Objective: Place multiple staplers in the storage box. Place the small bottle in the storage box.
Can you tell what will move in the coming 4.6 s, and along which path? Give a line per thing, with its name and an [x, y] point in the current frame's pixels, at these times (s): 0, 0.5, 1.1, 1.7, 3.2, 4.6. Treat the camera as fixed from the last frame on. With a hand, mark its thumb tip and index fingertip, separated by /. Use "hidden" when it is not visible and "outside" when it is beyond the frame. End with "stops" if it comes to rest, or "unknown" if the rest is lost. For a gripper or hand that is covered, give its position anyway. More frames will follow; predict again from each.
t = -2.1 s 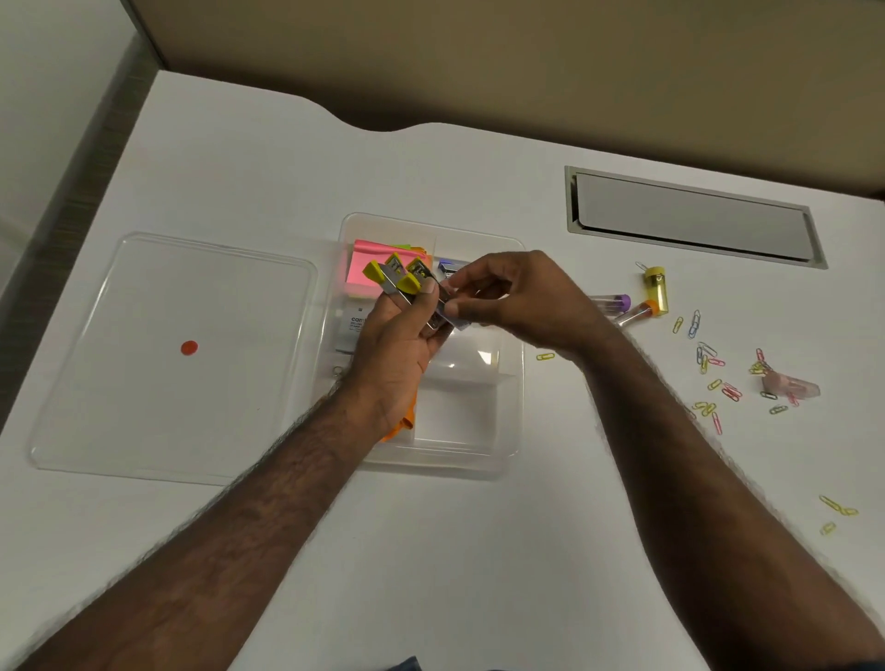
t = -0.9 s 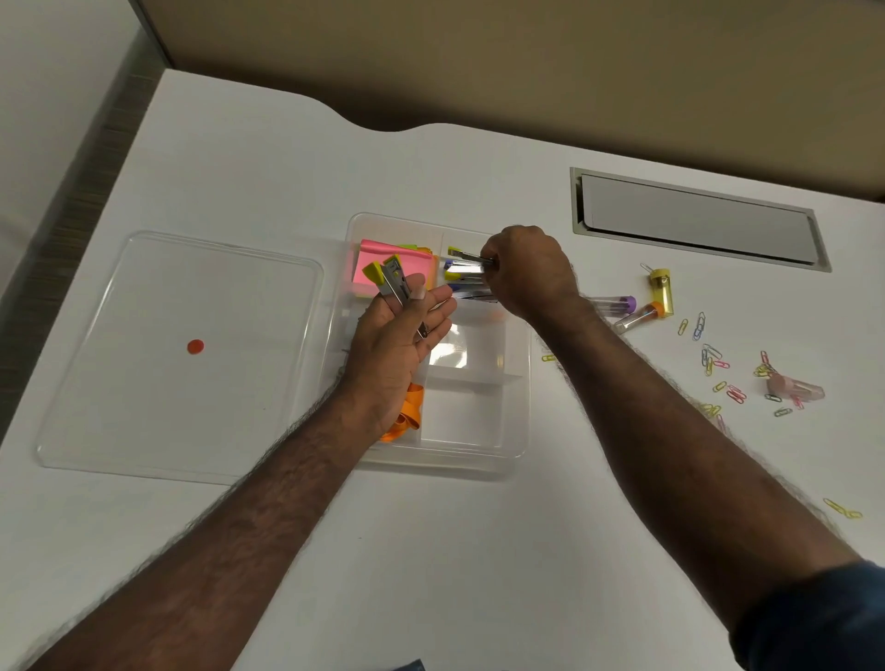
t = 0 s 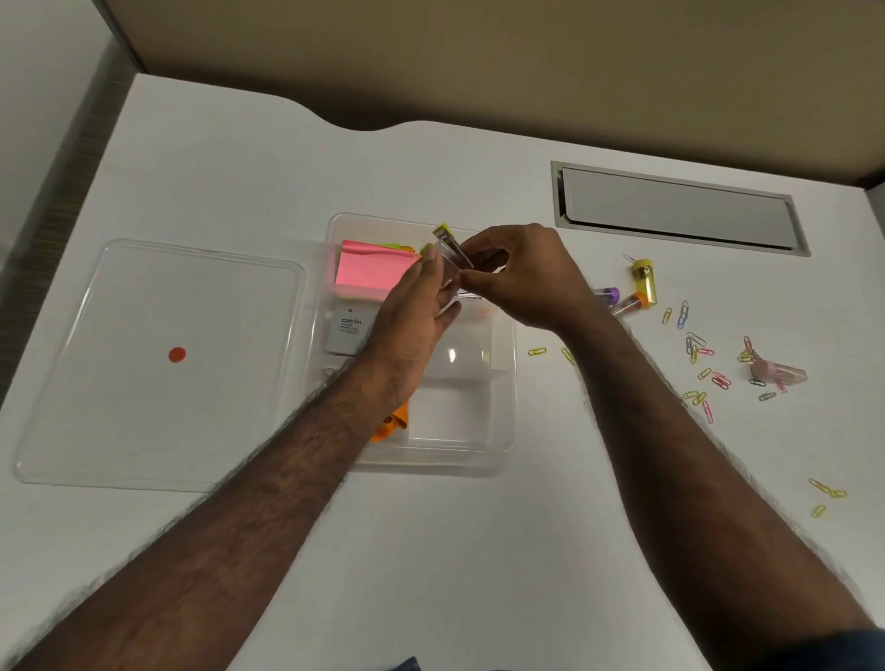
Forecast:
pair of yellow-tipped metal staplers: [454, 250] [452, 274] stops
small bottle with orange cap: [628, 303] [628, 303] [628, 303] [628, 303] [595, 349] [587, 336]
small bottle with purple cap: [606, 296] [606, 296] [606, 296] [606, 296] [606, 296] [605, 338]
left hand: [433, 250]/[452, 253] [408, 274]/[417, 273] [504, 296]/[508, 295] [647, 382]/[635, 377] [632, 363]/[607, 339] [638, 349]/[609, 328]
right hand: [456, 272]/[457, 258] [474, 286]/[463, 283] [540, 321]/[537, 301] [640, 381]/[645, 344] [647, 326]/[648, 299] [660, 313]/[656, 292]

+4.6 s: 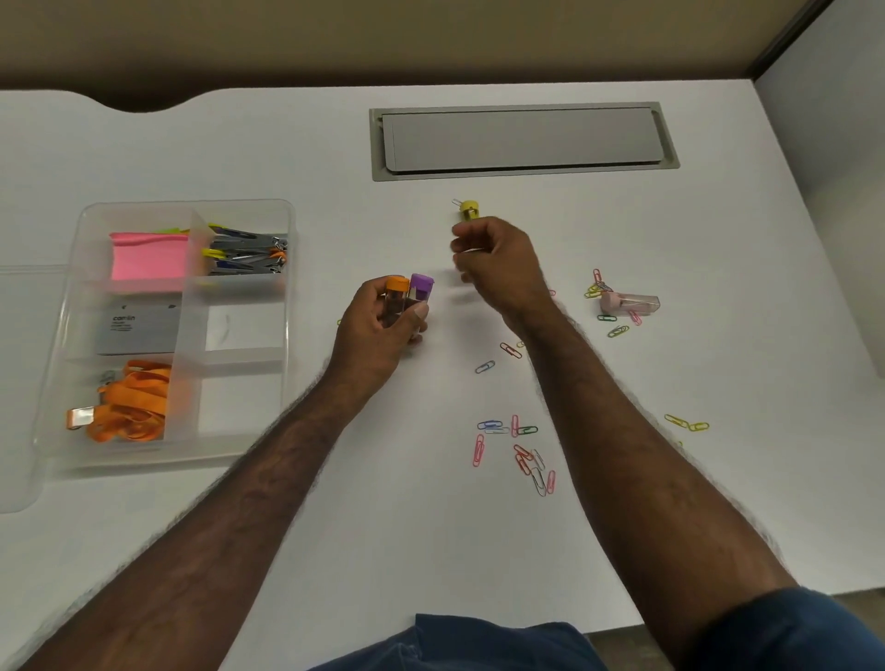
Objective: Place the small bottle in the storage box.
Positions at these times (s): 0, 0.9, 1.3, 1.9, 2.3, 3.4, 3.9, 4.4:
small bottle with orange cap: [396, 295] [390, 292] [399, 301] [383, 312] [320, 308] [245, 316] [240, 316] [235, 316]
small bottle with purple cap: [418, 295] [413, 286] [422, 298] [407, 308] [345, 301] [228, 328] [221, 325] [213, 321]
small yellow bottle: [472, 217] [436, 294] [449, 313] [435, 327] [369, 325] [259, 334] [268, 325] [278, 319]
small bottle with pink cap: [631, 303] [631, 303] [631, 303] [609, 295] [415, 315] [268, 312] [262, 316] [256, 320]
left hand: [420, 301]/[401, 283] [435, 300]/[422, 285] [450, 320]/[431, 298] [429, 336]/[413, 309] [356, 332]/[344, 303] [198, 286]/[192, 297] [222, 302]/[231, 290] [315, 378]/[319, 341]
right hand: [461, 257]/[456, 235] [447, 316]/[445, 308] [537, 305]/[535, 293] [599, 306]/[590, 297] [390, 312]/[402, 292] [245, 293]/[277, 280] [260, 307]/[270, 287] [343, 384]/[377, 354]

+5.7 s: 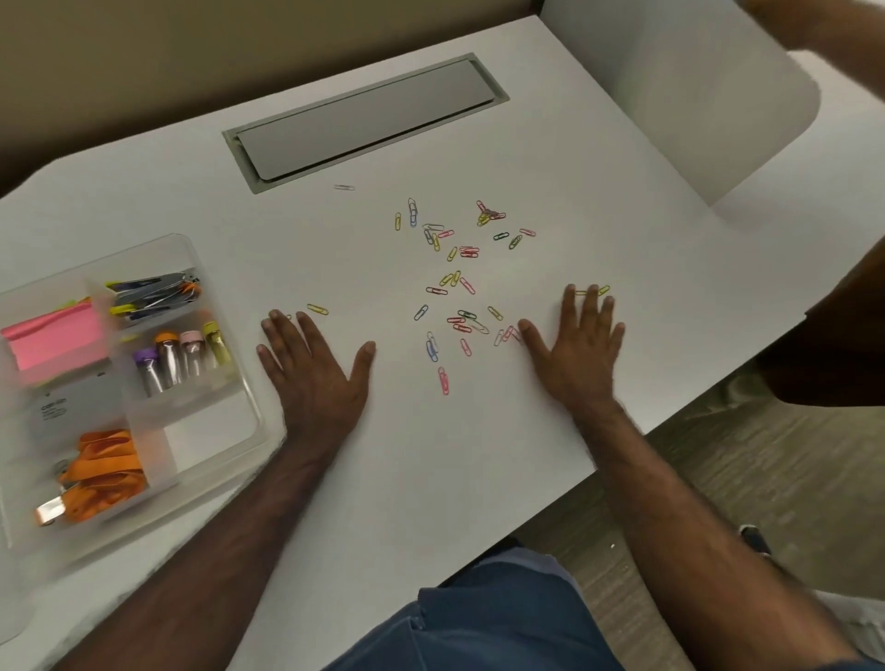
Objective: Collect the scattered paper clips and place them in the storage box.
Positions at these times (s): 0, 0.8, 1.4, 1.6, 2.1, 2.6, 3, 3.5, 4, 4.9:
colored paper clips: [459, 288] [450, 286] [442, 321] [430, 339] [430, 332] [415, 335] [417, 361] [403, 338] [411, 351] [299, 375]
left hand: [366, 346]/[298, 321] [389, 241]/[342, 211] [400, 253]/[391, 224] [395, 282]/[386, 254] [420, 380]/[400, 335] [416, 417]/[410, 378] [413, 392]/[396, 350] [406, 399]/[401, 362] [404, 390]/[410, 370] [276, 379]/[276, 364]
right hand: [531, 321]/[579, 290] [488, 236]/[523, 200] [411, 266]/[410, 218] [407, 291]/[403, 247] [461, 343]/[467, 298] [440, 396]/[436, 352] [430, 373]/[420, 334] [432, 371]/[420, 324] [438, 362]/[427, 359] [310, 369]/[307, 352]

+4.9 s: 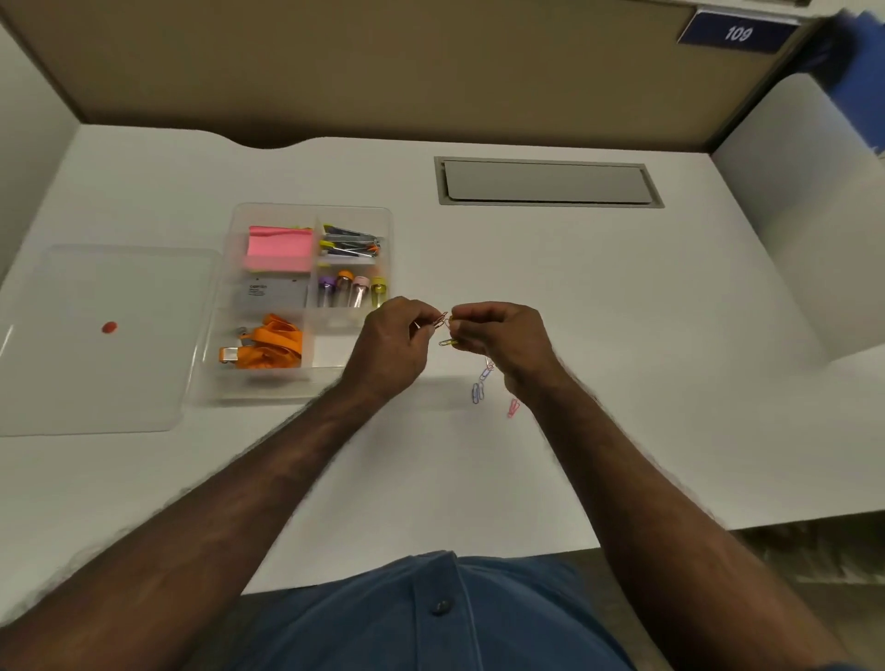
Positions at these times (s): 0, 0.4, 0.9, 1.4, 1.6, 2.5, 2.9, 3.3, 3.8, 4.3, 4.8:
colored paper clips: [444, 332] [365, 329] [514, 346] [514, 346] [528, 366] [516, 361] [518, 383] [523, 382] [492, 342] [369, 332] [360, 350]
left hand: [430, 326]/[434, 316] [349, 328]/[356, 314] [357, 326]/[364, 308] [481, 367]/[486, 346] [489, 401]/[493, 370] [515, 386]/[502, 332] [492, 391]/[499, 382] [498, 382]/[506, 380] [466, 334]/[466, 328] [353, 318]/[350, 308] [345, 319]/[343, 305]
right hand: [457, 329]/[457, 318] [382, 331]/[374, 322] [419, 327]/[404, 313] [530, 379]/[542, 362] [536, 412]/[572, 374] [507, 376]/[511, 327] [531, 391]/[513, 381] [540, 377]/[524, 368] [491, 338]/[494, 326] [375, 320]/[373, 312] [381, 314]/[371, 307]

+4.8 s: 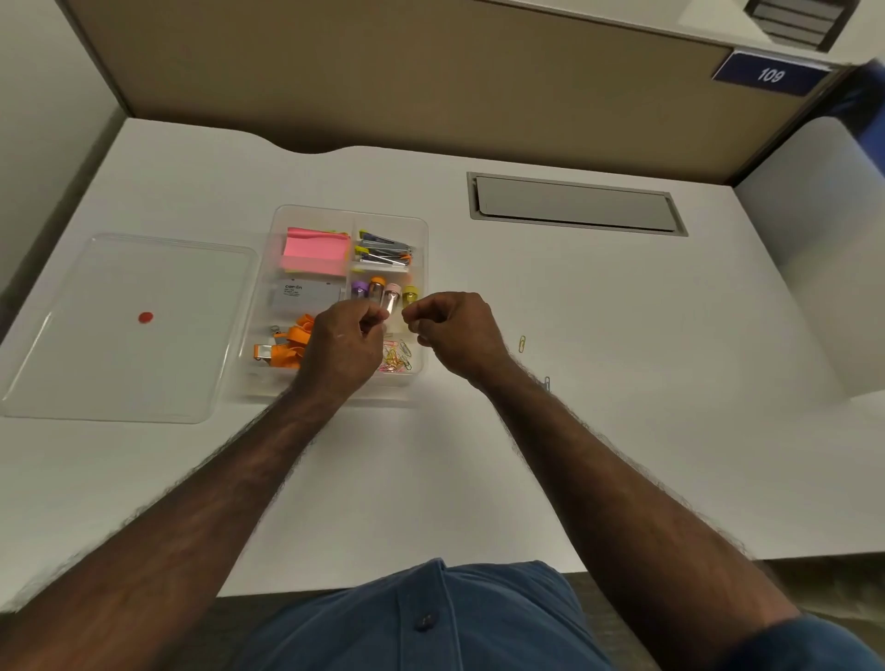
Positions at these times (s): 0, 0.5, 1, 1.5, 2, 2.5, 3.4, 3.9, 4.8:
colored paper clips: [396, 357] [396, 357] [540, 402] [537, 402] [542, 406] [542, 414] [393, 358] [393, 358] [553, 420]
left hand: [383, 325]/[381, 311] [477, 351]/[477, 338] [522, 431]/[520, 395] [509, 417]/[529, 386] [505, 423]/[527, 420] [505, 386]/[514, 382] [377, 331]/[378, 319] [478, 375]/[480, 364] [533, 436]/[535, 404]
right hand: [419, 323]/[409, 316] [501, 352]/[495, 339] [549, 418]/[563, 393] [559, 420]/[546, 381] [560, 423]/[542, 424] [549, 398]/[539, 389] [432, 352]/[421, 340] [533, 411]/[538, 390] [540, 438]/[557, 404]

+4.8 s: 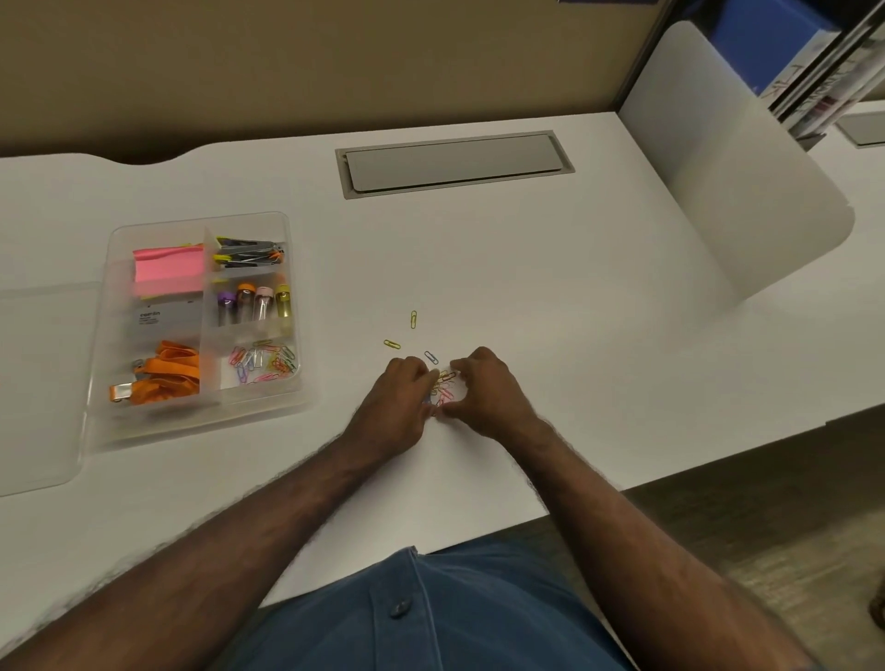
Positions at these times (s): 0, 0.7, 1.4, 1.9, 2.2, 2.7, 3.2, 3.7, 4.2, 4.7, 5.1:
colored paper clips: [441, 392] [425, 401] [298, 339] [230, 361] [237, 364] [237, 364] [421, 399] [419, 398] [424, 407] [404, 394] [295, 338]
left hand: [431, 410]/[430, 378] [416, 394]/[402, 396] [301, 328]/[293, 334] [231, 327]/[230, 330] [262, 333]/[261, 324] [379, 379]/[379, 350] [408, 420]/[404, 398] [418, 414]/[415, 398] [424, 411]/[420, 408] [398, 392]/[396, 396] [305, 343]/[301, 349]
right hand: [436, 412]/[453, 372] [446, 409]/[441, 410] [323, 346]/[332, 341] [271, 340]/[267, 336] [313, 326]/[305, 321] [396, 381]/[393, 344] [440, 402]/[441, 368] [445, 400]/[432, 377] [448, 405]/[438, 405] [425, 380]/[431, 388] [327, 334]/[332, 341]

